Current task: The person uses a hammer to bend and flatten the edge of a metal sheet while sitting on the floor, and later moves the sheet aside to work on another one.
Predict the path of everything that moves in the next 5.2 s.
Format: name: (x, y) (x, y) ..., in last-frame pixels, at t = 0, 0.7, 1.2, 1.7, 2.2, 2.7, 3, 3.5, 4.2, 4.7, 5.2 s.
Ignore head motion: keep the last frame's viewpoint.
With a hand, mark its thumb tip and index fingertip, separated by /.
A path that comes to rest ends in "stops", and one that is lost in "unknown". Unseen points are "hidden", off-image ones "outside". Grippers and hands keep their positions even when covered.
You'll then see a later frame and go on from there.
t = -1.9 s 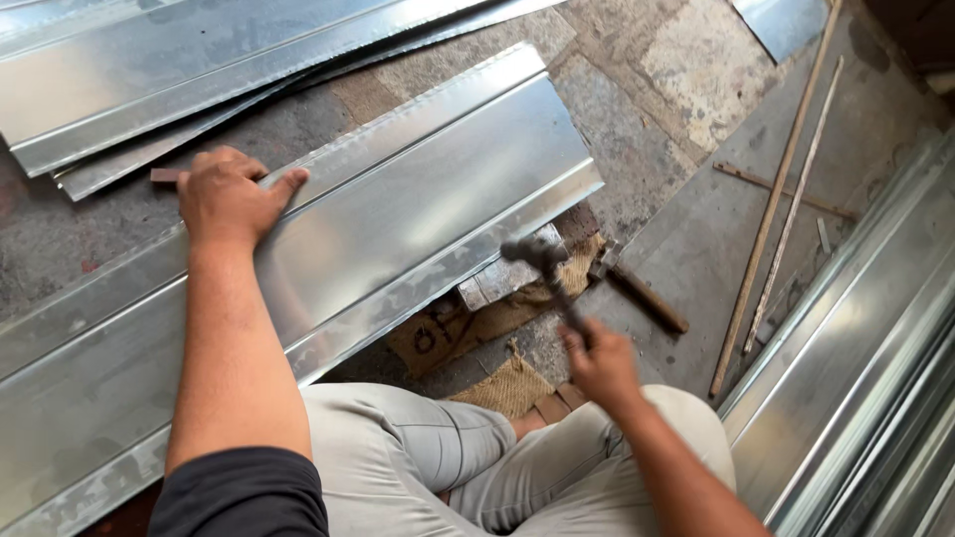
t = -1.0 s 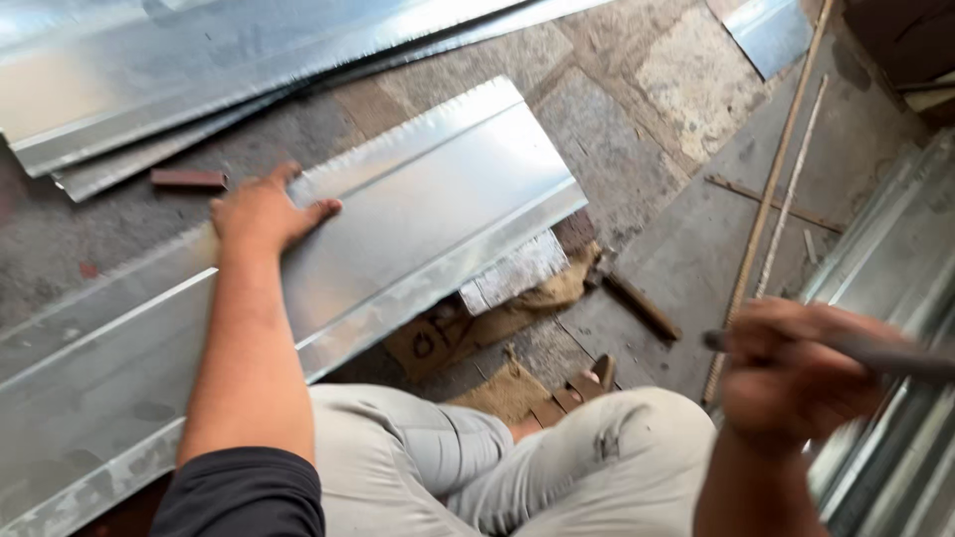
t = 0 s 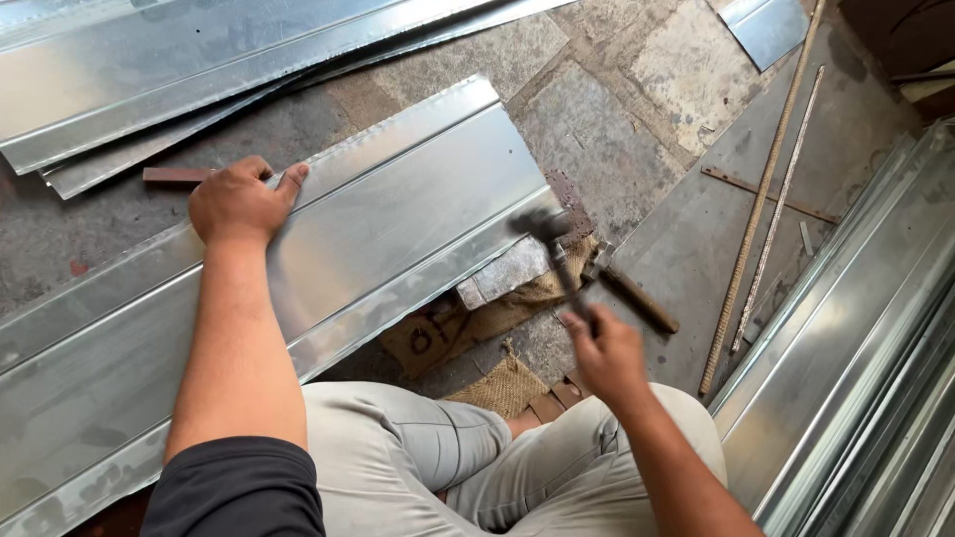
ball-peen hammer with dark metal handle: (563, 272) (657, 239) (575, 272) (628, 277) (847, 341) (652, 257) (585, 242) (920, 407) (668, 247) (926, 315) (711, 208)
long ribbed galvanized metal sheet: (281, 286) (268, 292) (262, 300) (265, 293) (258, 279) (265, 265) (268, 288) (283, 284) stops
left hand: (305, 172)/(268, 183) (297, 187)/(254, 191) (302, 191)/(254, 190) (300, 192)/(253, 192) (291, 190)/(246, 193) (294, 181)/(250, 186) (378, 214)/(343, 161) (447, 245)/(381, 165) (451, 240)/(387, 158) stops
right hand: (576, 319)/(582, 320) (655, 303)/(643, 310) (590, 306)/(590, 312) (618, 319)/(609, 312) (694, 305)/(678, 301) (633, 288)/(633, 289) (590, 274)/(598, 289) (741, 337)/(733, 313) (639, 290)/(632, 290) (817, 323)/(789, 288) (668, 263)/(660, 263)

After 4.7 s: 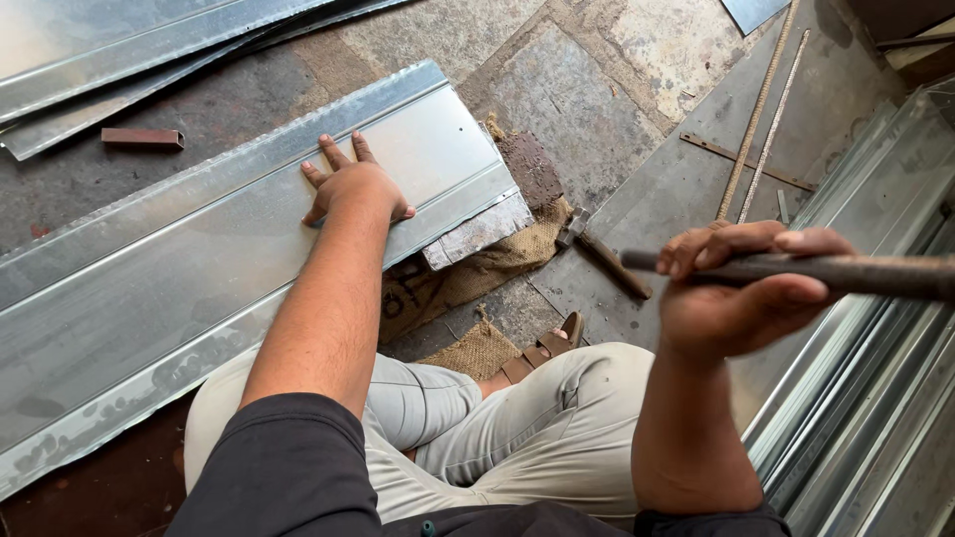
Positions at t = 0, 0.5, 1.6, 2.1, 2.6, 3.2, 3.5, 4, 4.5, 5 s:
ball-peen hammer with dark metal handle: (873, 276) (672, 175) (599, 187) (546, 214) (538, 229) (512, 242) (850, 226) (698, 191) (550, 224) (499, 249)
long ribbed galvanized metal sheet: (239, 263) (235, 263) (225, 261) (222, 268) (228, 270) (229, 270) (226, 270) (222, 278) stops
right hand: (770, 287)/(745, 254) (629, 232)/(622, 233) (591, 222)/(586, 232) (555, 233)/(556, 239) (537, 255)/(543, 253) (532, 260)/(537, 259) (727, 250)/(706, 239) (636, 246)/(629, 244) (553, 255)/(559, 256) (520, 276)/(526, 280)

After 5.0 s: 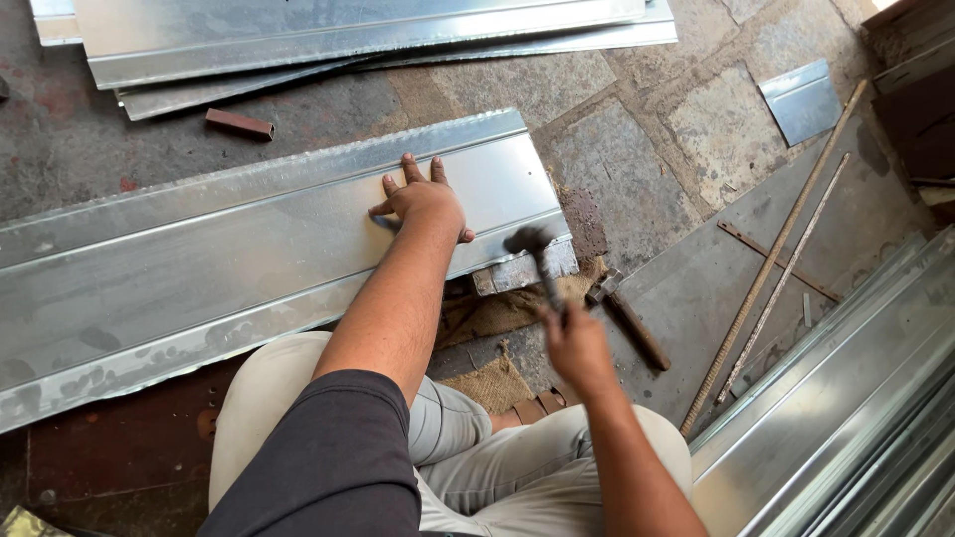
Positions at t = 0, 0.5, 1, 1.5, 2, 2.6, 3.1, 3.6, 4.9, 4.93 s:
ball-peen hammer with dark metal handle: (543, 276) (621, 299) (761, 353) (780, 348) (673, 289) (548, 280) (570, 291) (554, 290) (754, 278) (819, 294)
long ribbed galvanized metal sheet: (284, 254) (285, 253) (287, 253) (289, 254) (289, 251) (288, 249) (293, 241) (290, 243) (325, 237) (326, 236)
right hand: (559, 305)/(563, 310) (588, 321)/(584, 317) (654, 333)/(639, 338) (648, 333)/(643, 338) (604, 319)/(605, 320) (552, 314)/(562, 316) (551, 324)/(559, 326) (554, 319)/(556, 333) (707, 307)/(716, 285) (751, 321)/(757, 298)

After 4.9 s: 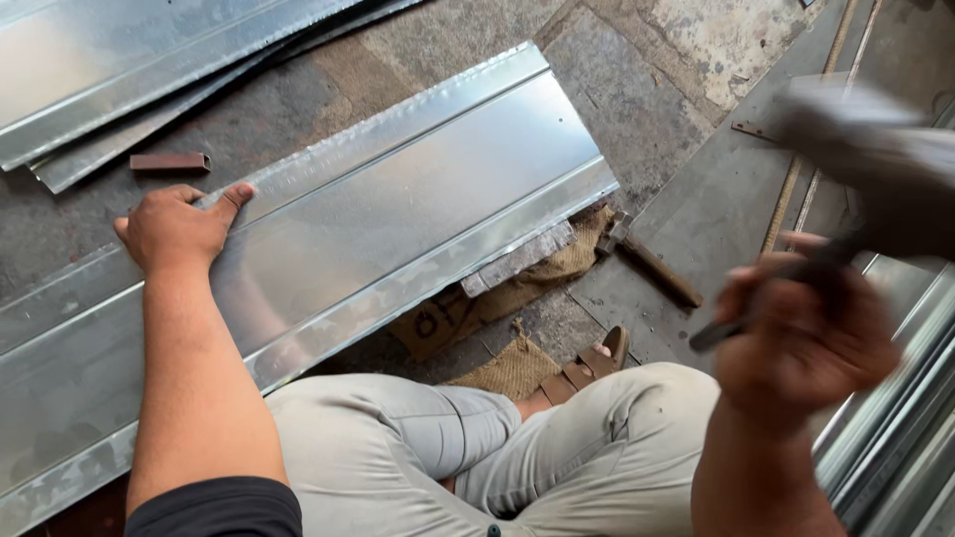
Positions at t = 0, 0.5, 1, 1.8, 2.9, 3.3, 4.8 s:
ball-peen hammer with dark metal handle: (843, 251) (588, 254) (611, 274) (705, 244) (607, 258) (579, 280) (864, 299)
long ribbed galvanized metal sheet: (306, 264) (300, 262) (305, 258) (304, 263) (293, 250) (304, 257) (315, 246)
left hand: (251, 185)/(203, 202) (252, 186)/(206, 205) (251, 181)/(212, 211) (256, 175)/(216, 217) (215, 193)/(178, 240) (223, 192)/(188, 247) (252, 184)/(208, 215)
right hand: (767, 295)/(770, 262) (587, 281)/(604, 244) (583, 302)/(573, 300) (657, 300)/(645, 307) (593, 322)/(580, 322) (568, 322)/(556, 319) (754, 304)/(729, 312)

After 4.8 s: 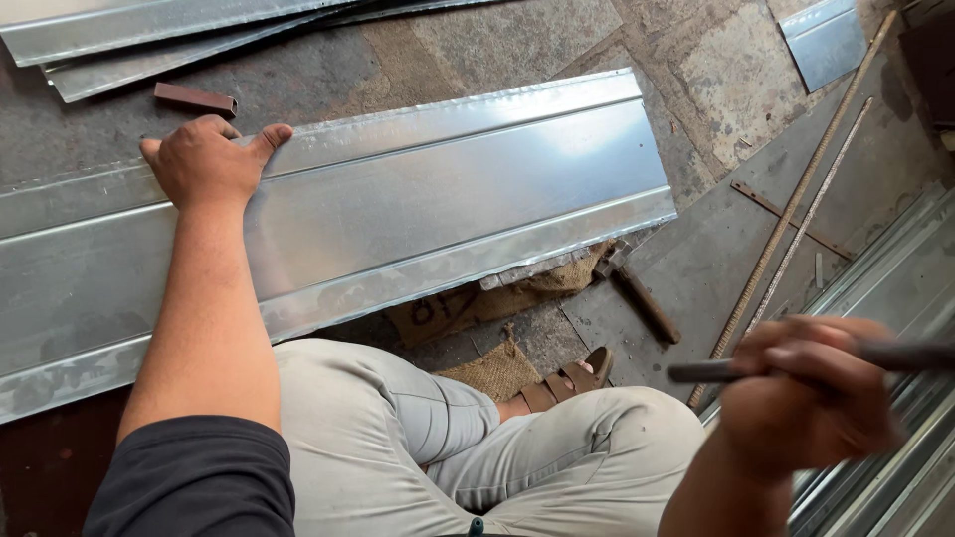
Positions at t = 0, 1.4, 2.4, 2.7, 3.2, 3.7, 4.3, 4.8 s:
ball-peen hammer with dark metal handle: (903, 358) (576, 289) (824, 355) (650, 271) (627, 270) (584, 285) (587, 288) (851, 347)
long ribbed galvanized metal sheet: (340, 215) (350, 212) (353, 217) (356, 209) (348, 214) (334, 223) (342, 224) (372, 211)
left hand: (290, 139)/(236, 161) (278, 134)/(227, 153) (281, 133)/(235, 164) (278, 131)/(233, 158) (275, 134)/(229, 162) (280, 135)/(233, 162) (268, 147)/(214, 150) (276, 139)/(210, 148)
right hand: (792, 346)/(767, 350) (586, 326)/(574, 329) (682, 329)/(662, 343) (614, 325)/(601, 324) (595, 310)/(584, 309) (575, 333)/(565, 331) (575, 327)/(569, 320) (771, 373)/(743, 339)

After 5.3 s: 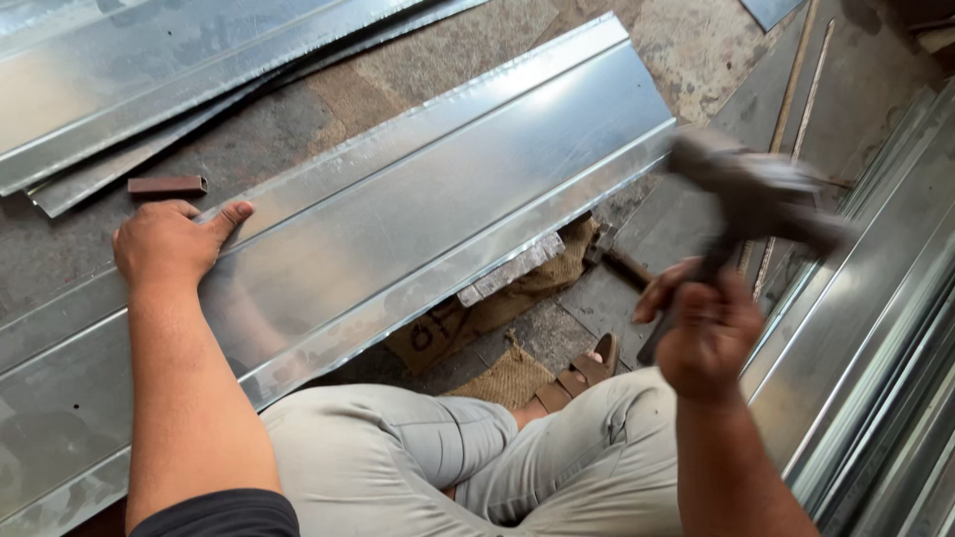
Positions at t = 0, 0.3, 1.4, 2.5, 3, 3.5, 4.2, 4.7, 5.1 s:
ball-peen hammer with dark metal handle: (724, 246) (557, 276) (590, 279) (613, 266) (770, 318) (884, 321) (713, 315) (857, 343) (676, 232)
long ribbed galvanized metal sheet: (361, 248) (363, 246) (371, 235) (359, 255) (365, 245) (372, 236) (374, 227) stops
left hand: (255, 207)/(204, 234) (249, 208)/(197, 225) (262, 202)/(209, 219) (262, 207)/(214, 226) (274, 193)/(228, 220) (279, 189)/(233, 218) (284, 183)/(237, 211) (287, 172)/(246, 208) (291, 170)/(248, 201)
right hand: (679, 293)/(660, 295) (568, 287)/(574, 305) (586, 296)/(586, 307) (608, 280)/(600, 292) (685, 328)/(666, 310) (777, 334)/(745, 304) (652, 331)/(640, 319) (746, 343)/(714, 311) (651, 285)/(636, 295)

